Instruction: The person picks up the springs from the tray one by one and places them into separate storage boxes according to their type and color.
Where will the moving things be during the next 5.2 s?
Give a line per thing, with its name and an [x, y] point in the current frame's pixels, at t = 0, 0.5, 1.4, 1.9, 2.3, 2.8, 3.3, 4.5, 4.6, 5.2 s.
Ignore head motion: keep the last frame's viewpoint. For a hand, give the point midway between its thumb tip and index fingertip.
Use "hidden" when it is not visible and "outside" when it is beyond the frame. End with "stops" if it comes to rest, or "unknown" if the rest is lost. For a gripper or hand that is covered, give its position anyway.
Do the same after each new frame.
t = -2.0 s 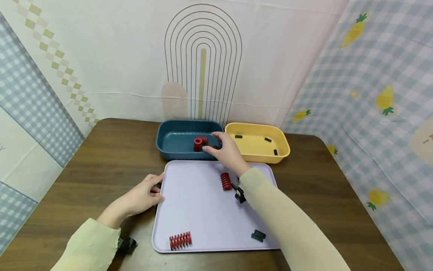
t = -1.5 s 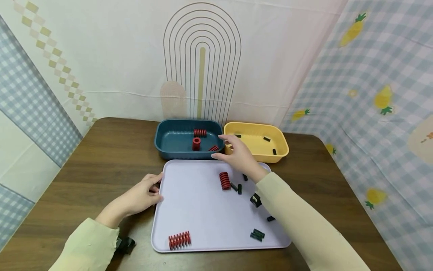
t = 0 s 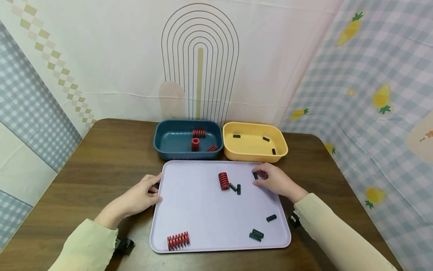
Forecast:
small dark green spring: [256, 176] [256, 174] [262, 157] [266, 146] [264, 144] [267, 145] [257, 154] hidden hidden hidden
right hand: [254, 177] [255, 177] [260, 158] [265, 147] [264, 145] [266, 144] [267, 143] [240, 166] [236, 171] [227, 181]

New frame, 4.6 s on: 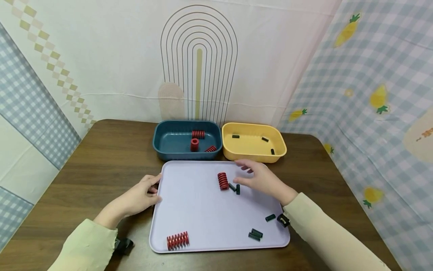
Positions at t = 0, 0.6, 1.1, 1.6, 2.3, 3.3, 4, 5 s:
large red spring: [223, 181] [223, 181] [222, 181] [222, 181] [223, 176] [209, 140] [208, 143] [203, 145]
right hand: [236, 171] [226, 181] [224, 181] [224, 182] [225, 176] [211, 141] [209, 144] [254, 184]

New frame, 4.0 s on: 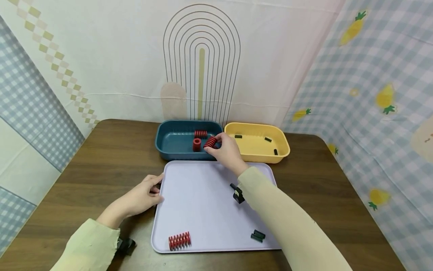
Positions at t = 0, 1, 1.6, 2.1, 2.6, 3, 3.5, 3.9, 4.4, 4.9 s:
small dark green spring: [272, 219] [272, 219] [271, 218] [268, 209] [266, 208] [269, 199] [274, 165] [270, 151] [264, 144] [256, 148]
right hand: [212, 144] [256, 185] [271, 217] [269, 212] [268, 210] [270, 201] [275, 168] [271, 152] [267, 144] [267, 145]

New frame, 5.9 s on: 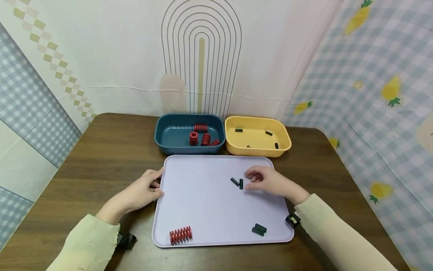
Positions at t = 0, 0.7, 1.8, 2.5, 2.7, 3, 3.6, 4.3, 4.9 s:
small dark green spring: [241, 184] [242, 182] [241, 183] [253, 167] [257, 158] [261, 143] [263, 137] hidden hidden
right hand: [246, 180] [244, 184] [243, 184] [253, 170] [258, 161] [262, 146] [262, 139] [263, 138] [240, 155]

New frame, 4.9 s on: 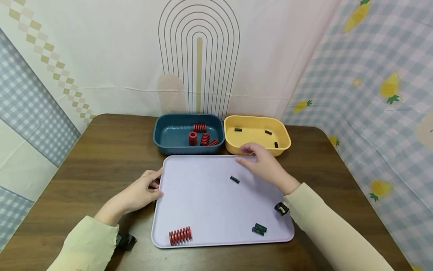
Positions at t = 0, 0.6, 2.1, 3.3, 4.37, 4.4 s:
large red spring: [180, 236] [180, 236] [181, 236] [211, 159] [209, 138] [209, 138]
right hand: [239, 155] [203, 204] [182, 238] [214, 162] [209, 140] [209, 140]

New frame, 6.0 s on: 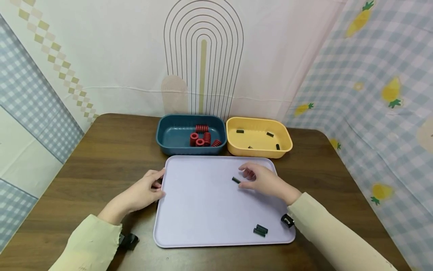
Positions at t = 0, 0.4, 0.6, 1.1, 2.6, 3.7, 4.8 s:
small dark green spring: [236, 180] [236, 180] [236, 180] [236, 180] [266, 142] [260, 147] [260, 147]
right hand: [240, 178] [240, 181] [240, 181] [241, 181] [271, 144] [268, 147] [261, 223]

